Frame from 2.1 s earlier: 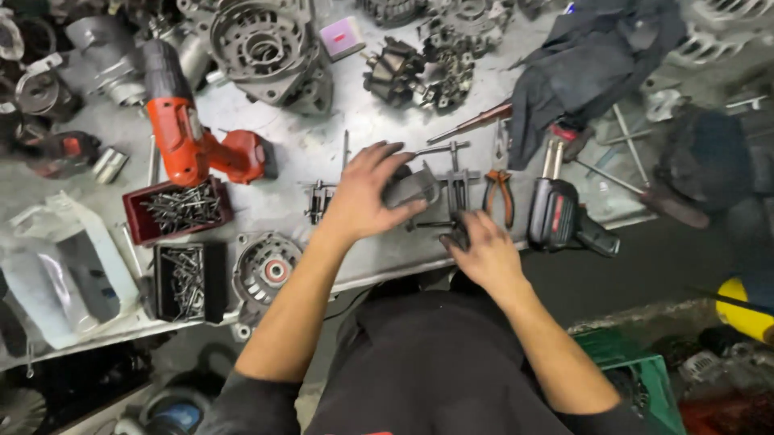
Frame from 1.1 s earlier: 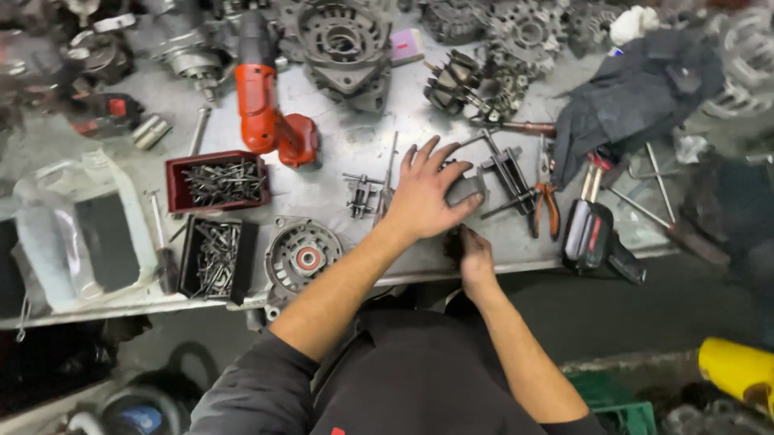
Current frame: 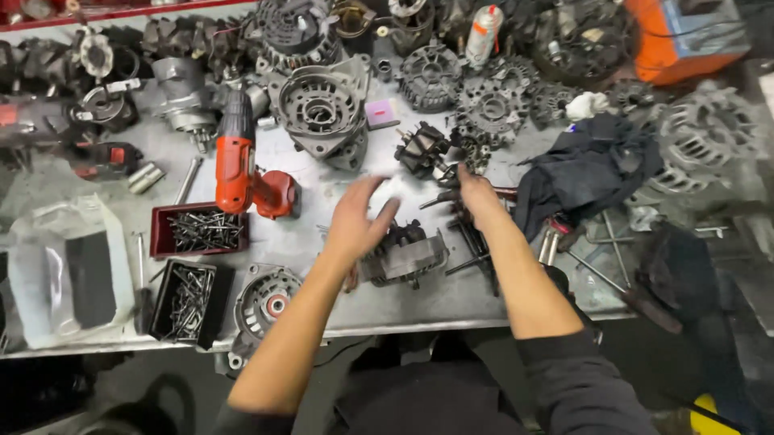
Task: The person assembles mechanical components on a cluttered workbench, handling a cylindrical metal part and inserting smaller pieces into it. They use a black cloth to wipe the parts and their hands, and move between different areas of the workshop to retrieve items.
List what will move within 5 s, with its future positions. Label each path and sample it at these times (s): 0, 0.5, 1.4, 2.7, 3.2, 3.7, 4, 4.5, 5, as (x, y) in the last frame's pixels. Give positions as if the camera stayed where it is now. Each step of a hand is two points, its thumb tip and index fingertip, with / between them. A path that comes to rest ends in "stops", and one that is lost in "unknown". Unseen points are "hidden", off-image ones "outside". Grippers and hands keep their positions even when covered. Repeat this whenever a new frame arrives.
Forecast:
grey alternator housing with rotor: (405, 256) (405, 256) (405, 256) (405, 256) (405, 256) (405, 256) (405, 256) (429, 271) (432, 270)
short dark metal pulley: hidden hidden (436, 205) (457, 182) (449, 183) (478, 184) (474, 280) (437, 304) (442, 309)
left hand: (394, 204)/(382, 180) (430, 167)/(439, 145) (427, 171)/(439, 147) (427, 174)/(439, 147) (426, 175)/(439, 147) (428, 175)/(441, 147) (446, 203)/(443, 161) (437, 292)/(445, 252) (432, 293)/(444, 252)
right hand: (458, 170)/(457, 180) (440, 176)/(449, 173) (442, 182)/(439, 182) (444, 184)/(447, 176) (442, 176)/(445, 176) (462, 190)/(468, 181) (470, 276)/(467, 271) (449, 299)/(441, 292) (432, 308)/(431, 295)

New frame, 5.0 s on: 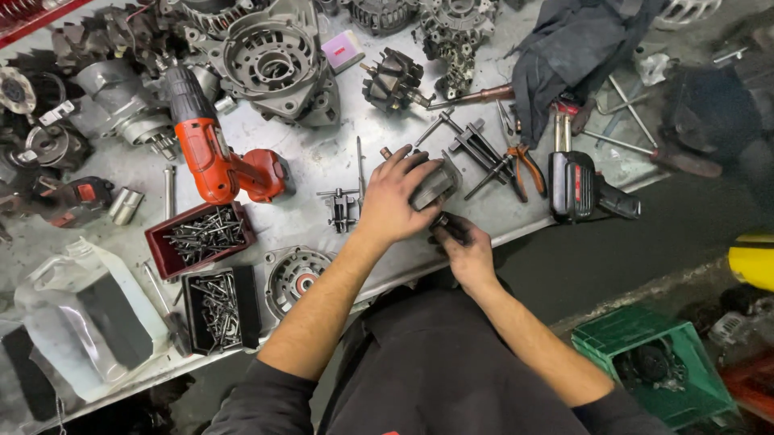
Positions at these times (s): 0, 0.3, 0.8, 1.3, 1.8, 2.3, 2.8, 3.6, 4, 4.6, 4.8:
right hand: (442, 229)/(438, 218) (438, 230)/(439, 220) (445, 228)/(451, 210) (457, 213)/(443, 230) (452, 219)/(452, 208) (445, 223)/(458, 214) (457, 204)/(445, 218) (449, 207)/(446, 226) (446, 224)/(453, 213) (453, 210)/(451, 206) (458, 196)/(442, 217)

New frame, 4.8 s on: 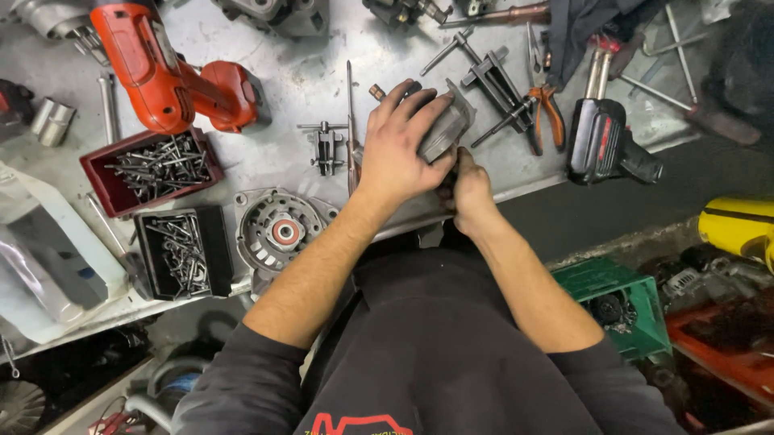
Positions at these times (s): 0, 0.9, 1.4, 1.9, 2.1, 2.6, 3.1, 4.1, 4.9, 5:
grey alternator housing with rotor: (441, 126) (440, 126) (443, 128) (442, 126) (444, 124) (444, 120) (441, 122) (444, 122) (415, 133) (393, 132)
short dark metal pulley: (450, 181) (468, 176) (465, 179) (449, 183) (449, 186) (454, 181) (454, 180) (468, 165) (429, 169) (431, 181)
left hand: (448, 156)/(445, 97) (448, 156)/(440, 95) (449, 158)/(443, 101) (449, 159)/(445, 101) (450, 160)/(445, 101) (451, 157)/(443, 97) (449, 152)/(441, 93) (449, 155)/(441, 96) (419, 184)/(379, 132) (409, 222)/(367, 182)
right hand: (466, 147)/(443, 168) (456, 179)/(458, 162) (447, 176)/(456, 162) (459, 157)/(446, 164) (470, 149)/(447, 166) (466, 151)/(450, 165) (471, 139)/(450, 159) (463, 156)/(452, 151) (432, 190)/(436, 160) (428, 199)/(432, 168)

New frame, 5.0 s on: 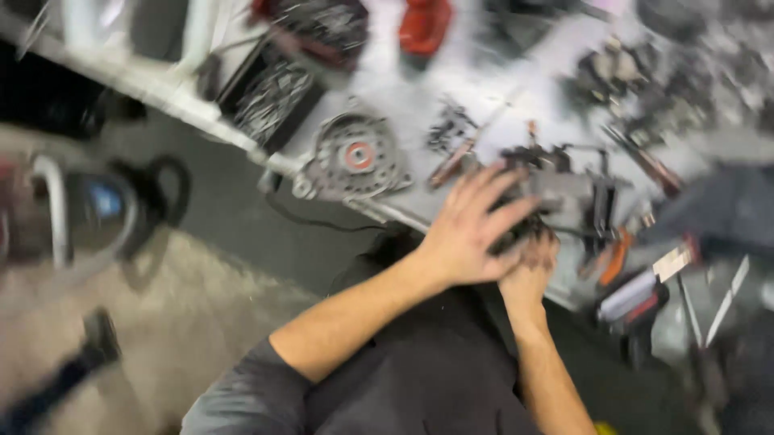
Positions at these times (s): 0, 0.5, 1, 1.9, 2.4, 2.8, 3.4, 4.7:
grey alternator housing with rotor: (547, 187) (547, 187) hidden hidden hidden hidden hidden (466, 151)
short dark metal pulley: (527, 233) (382, 312) (295, 140) (253, 168) (253, 168) (253, 168) (253, 168) hidden
tall ribbed metal pulley: hidden hidden (283, 133) (284, 257) (261, 312) (260, 316) (281, 317) (465, 241)
left hand: (519, 252)/(530, 196) (362, 348)/(354, 331) (315, 365)/(312, 358) (248, 319)/(236, 300) (248, 303)/(267, 289) (249, 309)/(267, 298) (248, 313)/(280, 325) (447, 189)/(436, 163)
right hand: (498, 242)/(526, 224) (387, 295)/(389, 286) (302, 174)/(306, 141) (288, 236)/(300, 231) (279, 295)/(283, 306) (273, 299)/(279, 290) (301, 283)/(306, 295) (461, 239)/(460, 226)

